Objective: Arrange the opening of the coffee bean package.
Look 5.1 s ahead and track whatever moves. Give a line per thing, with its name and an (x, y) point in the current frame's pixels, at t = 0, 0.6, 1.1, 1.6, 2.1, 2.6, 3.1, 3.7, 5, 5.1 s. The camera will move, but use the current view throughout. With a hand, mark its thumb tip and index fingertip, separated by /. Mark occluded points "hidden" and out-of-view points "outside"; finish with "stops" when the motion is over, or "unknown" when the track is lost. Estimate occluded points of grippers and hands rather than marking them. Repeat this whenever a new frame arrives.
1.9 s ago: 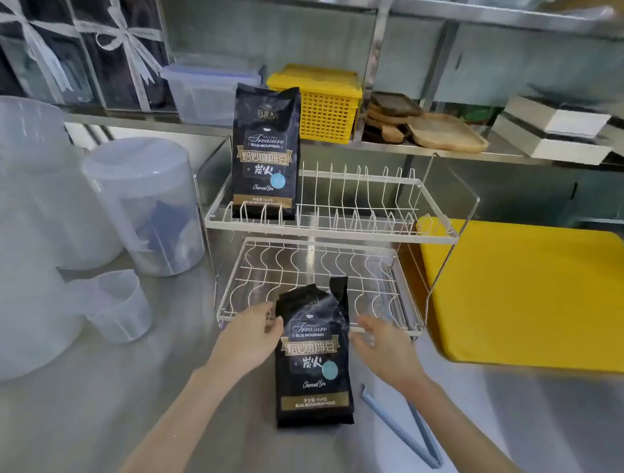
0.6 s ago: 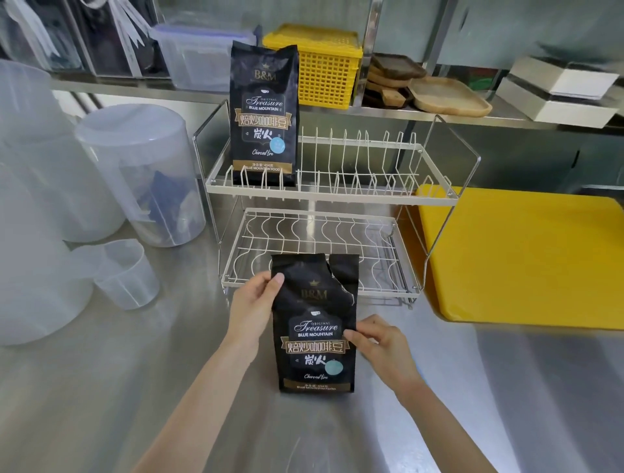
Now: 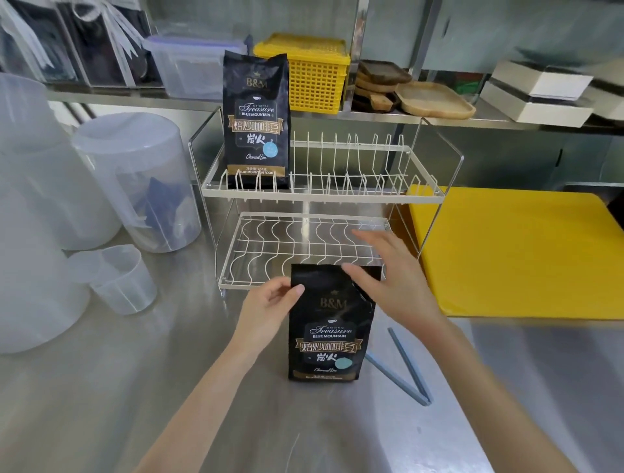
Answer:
opened black coffee bean bag: (330, 325) (311, 337) (305, 332) (302, 324) (311, 333) (310, 332) (309, 334) (308, 354) (310, 361) (310, 362)
left hand: (302, 286)/(308, 288) (308, 329)/(302, 304) (296, 321)/(289, 325) (283, 298)/(275, 319) (293, 345)/(292, 335) (286, 309)/(291, 314) (283, 306)/(277, 305) (290, 325)/(294, 309) (307, 331)/(306, 327) (306, 331)/(305, 326)
right hand: (341, 265)/(345, 234) (308, 284)/(302, 281) (329, 311)/(329, 282) (333, 300)/(331, 305) (335, 315)/(336, 311) (342, 309)/(336, 310) (339, 314)/(342, 314) (340, 326)/(334, 312) (348, 333)/(343, 316) (359, 338)/(356, 319)

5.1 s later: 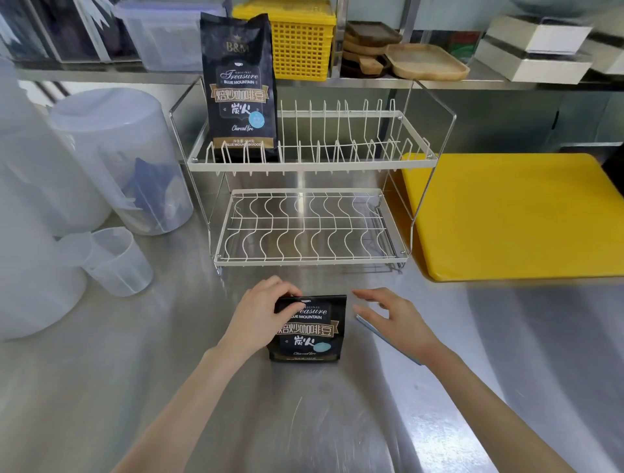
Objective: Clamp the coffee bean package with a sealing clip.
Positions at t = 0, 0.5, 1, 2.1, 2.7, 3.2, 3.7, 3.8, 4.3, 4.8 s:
opened black coffee bean bag: (308, 329) (308, 329) (306, 329) (302, 326) (302, 325) (301, 326) (300, 328) (300, 329) (296, 331) (296, 334)
light blue sealing clip: (390, 341) (394, 333) (389, 320) (325, 292) (300, 297) (297, 296) (291, 298) (289, 297) (291, 301) (292, 305)
left hand: (303, 300)/(301, 296) (302, 302)/(301, 298) (299, 306)/(303, 300) (284, 315)/(283, 296) (281, 308)/(265, 274) (268, 305)/(269, 286) (270, 308)/(267, 292) (270, 308)/(266, 291) (264, 309)/(261, 302) (262, 312)/(259, 307)
right hand: (355, 304)/(351, 286) (403, 357)/(402, 338) (401, 337)/(400, 334) (346, 302)/(344, 289) (323, 300)/(317, 282) (317, 299)/(313, 285) (267, 298)/(267, 269) (268, 302)/(267, 276) (271, 303)/(268, 291) (273, 304)/(270, 295)

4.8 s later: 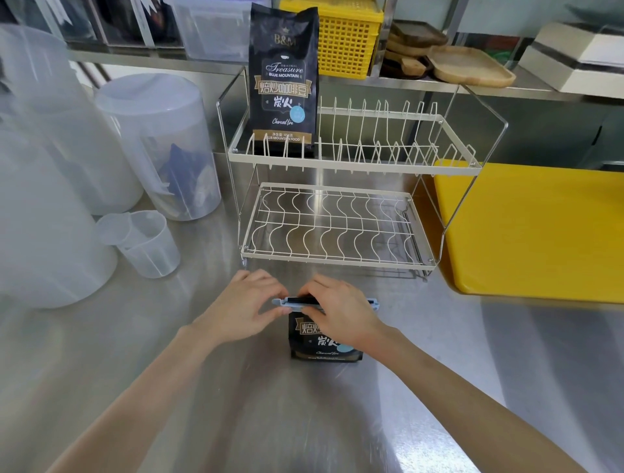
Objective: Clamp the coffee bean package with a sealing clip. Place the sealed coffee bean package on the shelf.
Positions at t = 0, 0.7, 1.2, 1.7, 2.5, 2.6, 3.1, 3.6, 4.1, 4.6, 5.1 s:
opened black coffee bean bag: (324, 333) (325, 332) (330, 324) (332, 321) (332, 314) (332, 315) (341, 269) (358, 172) (365, 98) (366, 71) (354, 105)
light blue sealing clip: (325, 304) (328, 300) (332, 294) (333, 289) (333, 280) (333, 278) (343, 229) (361, 115) (368, 31) (370, 16) (356, 64)
left hand: (293, 307)/(288, 302) (295, 304)/(296, 295) (297, 304)/(296, 278) (307, 316)/(299, 293) (310, 330)/(301, 304) (310, 331)/(303, 306) (313, 284)/(305, 258) (320, 198)/(310, 165) (326, 115)/(315, 86) (336, 84)/(330, 64) (333, 112)/(324, 113)
right hand: (303, 301)/(299, 291) (303, 299)/(298, 286) (354, 309)/(362, 273) (361, 318)/(357, 311) (360, 327)/(356, 314) (362, 325)/(357, 311) (376, 278)/(376, 260) (401, 187)/(400, 166) (408, 111)/(409, 87) (400, 75)/(401, 63) (380, 106)/(384, 103)

